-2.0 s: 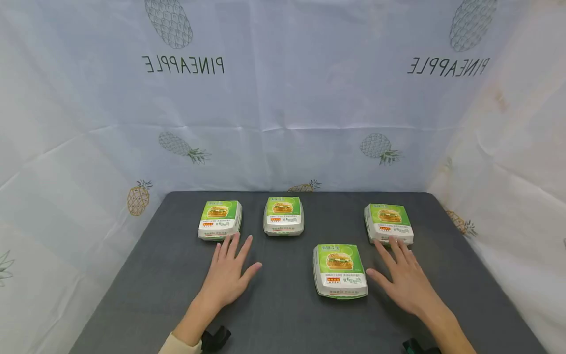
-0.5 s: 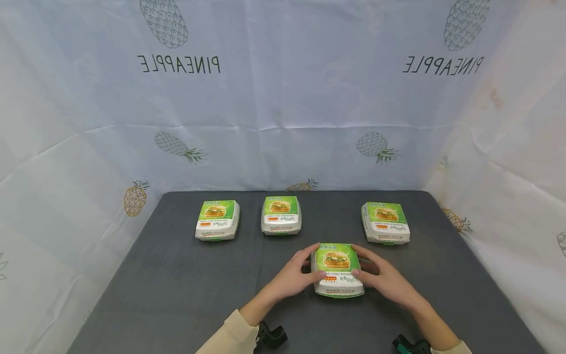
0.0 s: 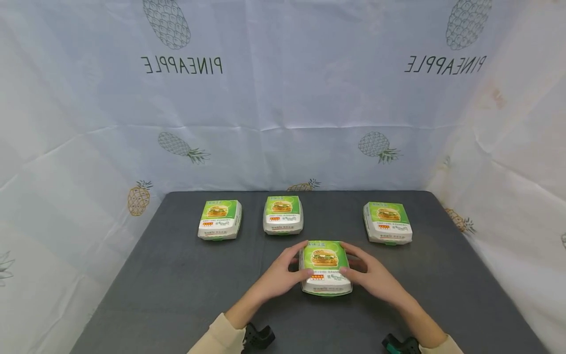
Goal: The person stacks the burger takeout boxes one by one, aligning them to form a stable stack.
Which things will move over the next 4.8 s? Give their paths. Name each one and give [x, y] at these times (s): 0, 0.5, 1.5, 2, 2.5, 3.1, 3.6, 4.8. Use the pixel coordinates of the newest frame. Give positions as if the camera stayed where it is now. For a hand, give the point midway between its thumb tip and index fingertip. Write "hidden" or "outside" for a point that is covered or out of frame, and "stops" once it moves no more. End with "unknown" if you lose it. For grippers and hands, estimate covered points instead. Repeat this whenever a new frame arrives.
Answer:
green and white burger box: [325, 267] [309, 270] [306, 267] [302, 273] stops
green and white burger box: [387, 222] [387, 222] [387, 222] [387, 222] [387, 222] [386, 222] [383, 223] [349, 239]
left hand: [311, 259] [293, 262] [296, 263] stops
right hand: [341, 259] [323, 262] [354, 247] [385, 227] [406, 219] [400, 222] [398, 223] [367, 241]

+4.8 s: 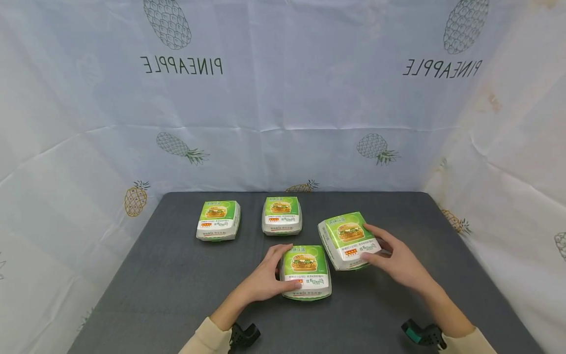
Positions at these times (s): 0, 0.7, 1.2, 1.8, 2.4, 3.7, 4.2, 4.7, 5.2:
green and white burger box: [348, 240] [337, 250] [330, 251] [313, 251] [312, 254] [311, 252] [315, 254] stops
left hand: [296, 266] [296, 266] [296, 264] [295, 257] [291, 256] [272, 230] [272, 213] [278, 213] [277, 213]
right hand: [366, 242] [353, 250] [346, 253] [333, 257] [328, 259] [328, 251] [327, 251] stops

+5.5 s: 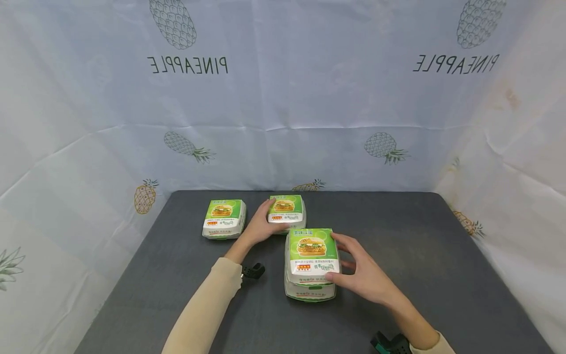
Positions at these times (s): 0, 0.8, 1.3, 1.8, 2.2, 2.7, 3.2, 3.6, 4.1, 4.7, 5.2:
green and white burger box: [287, 211] [284, 198] [287, 193] [295, 201] [301, 212] [305, 226] [309, 230] [313, 232] [317, 236] stops
left hand: [281, 212] [276, 197] [278, 192] [286, 199] [292, 212] [297, 226] [301, 231] [305, 234] [301, 238] [297, 240] [268, 220]
right hand: [328, 256] [328, 256] [328, 256] [328, 256] [328, 256] [329, 256] [340, 245] [336, 237] [342, 237] stops

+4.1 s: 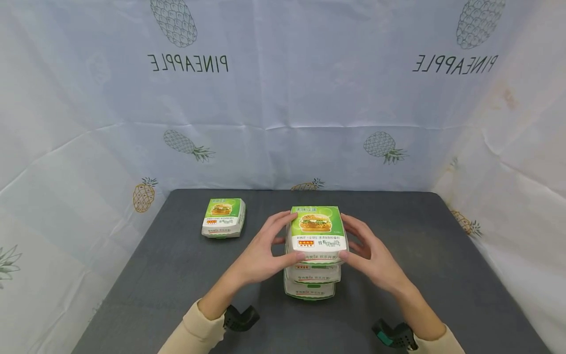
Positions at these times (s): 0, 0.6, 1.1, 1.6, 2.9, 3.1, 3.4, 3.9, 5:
green and white burger box: [224, 217] [224, 217] [224, 217] [224, 217] [226, 217] [227, 217] [228, 217] [236, 210] [257, 192]
left hand: [301, 237] [297, 238] [268, 218] [242, 207] [221, 218] [221, 218] [223, 218] [233, 211] [254, 195]

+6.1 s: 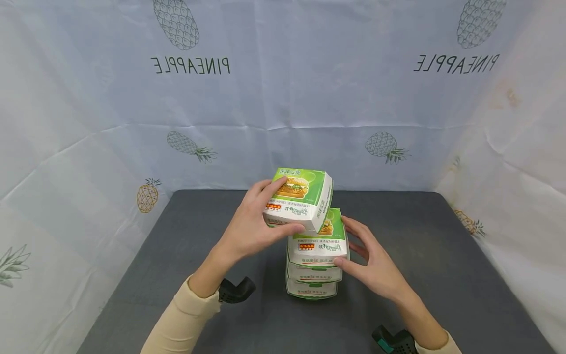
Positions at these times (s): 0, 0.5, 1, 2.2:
green and white burger box: [298, 200] [310, 208] [313, 209] [321, 213]
left hand: [295, 204] [308, 213] [313, 214] [303, 220]
right hand: [340, 239] [341, 238] [342, 225] [353, 219]

